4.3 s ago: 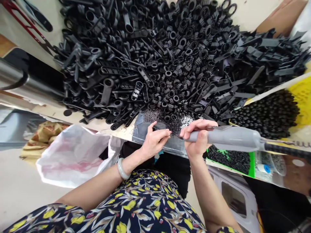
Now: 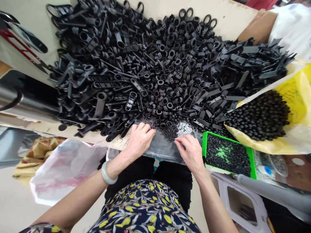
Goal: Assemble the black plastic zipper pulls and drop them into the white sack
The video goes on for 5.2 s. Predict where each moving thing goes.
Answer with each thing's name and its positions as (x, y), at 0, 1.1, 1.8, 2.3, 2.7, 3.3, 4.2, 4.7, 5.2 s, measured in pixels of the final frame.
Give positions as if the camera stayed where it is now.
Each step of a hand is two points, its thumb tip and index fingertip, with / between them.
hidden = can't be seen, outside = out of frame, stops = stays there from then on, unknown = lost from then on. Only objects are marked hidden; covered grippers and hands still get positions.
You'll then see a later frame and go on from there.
small black pin with spring: hidden (156, 139) (164, 144) (162, 144) (163, 142) (163, 145) (161, 144) (161, 144) (163, 144)
left hand: (154, 133)/(153, 135) (155, 140)/(155, 140) (165, 144)/(164, 147) (163, 145)/(161, 148) (163, 145)/(163, 147) (162, 145)/(162, 147) (161, 146)/(160, 148) (161, 145)/(159, 147) (157, 140)/(157, 142)

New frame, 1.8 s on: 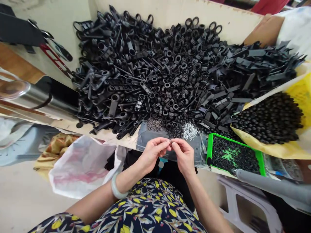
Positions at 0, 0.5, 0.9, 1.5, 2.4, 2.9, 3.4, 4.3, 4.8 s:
small black pin with spring: (171, 142) (168, 143) (169, 141) (169, 143) (167, 142) (167, 142) (169, 142) (172, 149) (164, 150)
left hand: (171, 142)/(170, 145) (170, 143)/(168, 146) (169, 143)/(169, 145) (169, 143)/(168, 145) (167, 143)/(167, 146) (167, 143)/(166, 145) (163, 138)/(164, 140) (165, 142)/(161, 140) (165, 152)/(164, 143)
right hand: (173, 143)/(172, 141) (170, 147)/(169, 145) (171, 143)/(170, 142) (171, 142)/(171, 142) (170, 146)/(167, 141) (169, 145)/(166, 141) (171, 144)/(170, 142) (173, 151)/(171, 149) (167, 153)/(164, 152)

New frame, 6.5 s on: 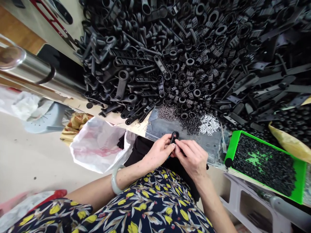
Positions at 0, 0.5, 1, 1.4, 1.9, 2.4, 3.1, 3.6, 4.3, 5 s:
left hand: (179, 145)/(179, 139) (178, 145)/(179, 140) (177, 147)/(179, 139) (176, 147)/(180, 139) (175, 146)/(178, 139) (175, 147)/(177, 138) (174, 148)/(176, 138) (172, 147)/(176, 139) (174, 146)/(176, 138) (174, 144)/(175, 136)
right hand: (178, 146)/(175, 142) (179, 146)/(176, 141) (179, 148)/(176, 143) (179, 146)/(176, 143) (179, 144)/(176, 143) (179, 142)/(179, 148) (180, 139)/(180, 143) (180, 139)/(180, 142) (177, 141)/(178, 145) (178, 139)/(176, 142)

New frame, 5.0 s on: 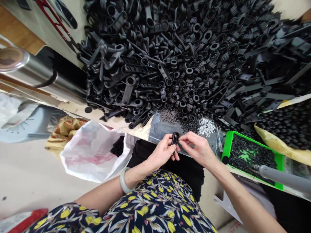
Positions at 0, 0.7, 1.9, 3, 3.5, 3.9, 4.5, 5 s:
black plastic zipper pull: (175, 140) (181, 134) (182, 134) (185, 138) (187, 144) (185, 149) (187, 143) (187, 141)
flat black plastic cover strip: hidden (231, 119) (185, 150) (185, 147) hidden hidden hidden hidden
left hand: (179, 146)/(178, 139) (189, 132)/(182, 130) (190, 137)/(186, 125) (192, 139)/(191, 135) (194, 150)/(182, 125) (192, 153)/(182, 127) (185, 148)/(185, 130) (183, 145)/(186, 135)
right hand: (182, 141)/(180, 143) (232, 121)/(231, 117) (191, 149)/(187, 152) (186, 151)/(183, 147) (190, 149)/(186, 141) (189, 147)/(182, 145) (190, 145)/(185, 141) (184, 142)/(178, 138)

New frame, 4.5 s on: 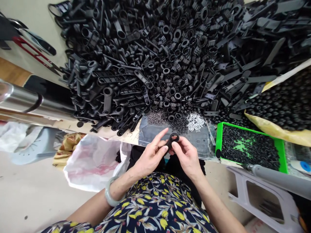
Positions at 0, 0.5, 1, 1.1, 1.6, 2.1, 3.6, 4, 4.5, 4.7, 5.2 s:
black plastic zipper pull: (172, 142) (171, 140) (159, 130) (162, 131) (172, 141) (176, 139) (171, 144) (169, 140) stops
left hand: (168, 147)/(168, 129) (167, 145)/(170, 134) (159, 130)/(160, 121) (161, 132)/(164, 125) (172, 143)/(177, 137) (176, 141)/(179, 137) (177, 145)/(178, 141) (176, 141)/(172, 135) (175, 141)/(174, 130) (175, 140)/(173, 126) (172, 139)/(172, 129)
right hand: (173, 143)/(170, 140) (167, 141)/(163, 138) (176, 137)/(169, 134) (169, 139)/(161, 141) (183, 140)/(182, 133) (223, 120)/(219, 120) (176, 140)/(173, 134) (176, 142)/(173, 139) (177, 140)/(176, 140) (177, 139)/(175, 138) (174, 144)/(175, 135)

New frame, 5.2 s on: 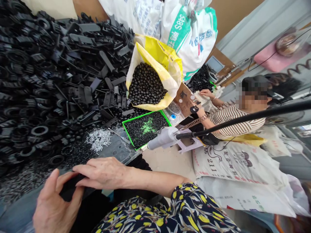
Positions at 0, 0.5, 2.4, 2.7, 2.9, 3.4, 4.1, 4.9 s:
grey electric screwdriver: (163, 138) (163, 138) (163, 138) (163, 138) (163, 138) (163, 138) (163, 138) (155, 136)
black plastic zipper pull: (71, 185) (70, 186) hidden (77, 184) (85, 172) (78, 178) stops
small silver screw: hidden hidden hidden hidden hidden (102, 152) (79, 173) (79, 174)
right hand: (73, 187)/(76, 172) (75, 182)/(77, 173) (107, 146)/(109, 147) (104, 150)/(107, 150) (107, 148)/(104, 148) (103, 152)/(107, 152) (80, 172)/(87, 174) (153, 148)/(158, 131)

